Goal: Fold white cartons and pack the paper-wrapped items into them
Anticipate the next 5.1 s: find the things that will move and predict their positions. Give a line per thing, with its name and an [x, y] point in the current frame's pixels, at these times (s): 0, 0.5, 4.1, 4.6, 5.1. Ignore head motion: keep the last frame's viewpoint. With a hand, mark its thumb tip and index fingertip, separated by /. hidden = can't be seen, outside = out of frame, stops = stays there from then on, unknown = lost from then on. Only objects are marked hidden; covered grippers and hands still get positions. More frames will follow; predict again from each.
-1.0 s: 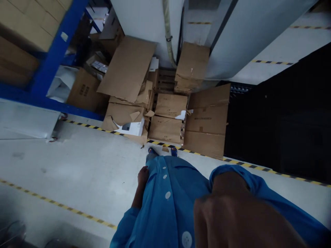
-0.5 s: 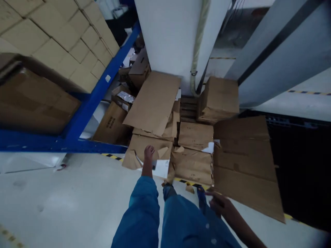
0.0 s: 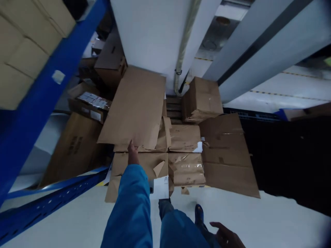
flat brown cardboard sheet: [136, 108] [145, 107] hidden hidden [121, 101]
left hand: [133, 138]/[134, 138] [141, 141]/[142, 139] unknown

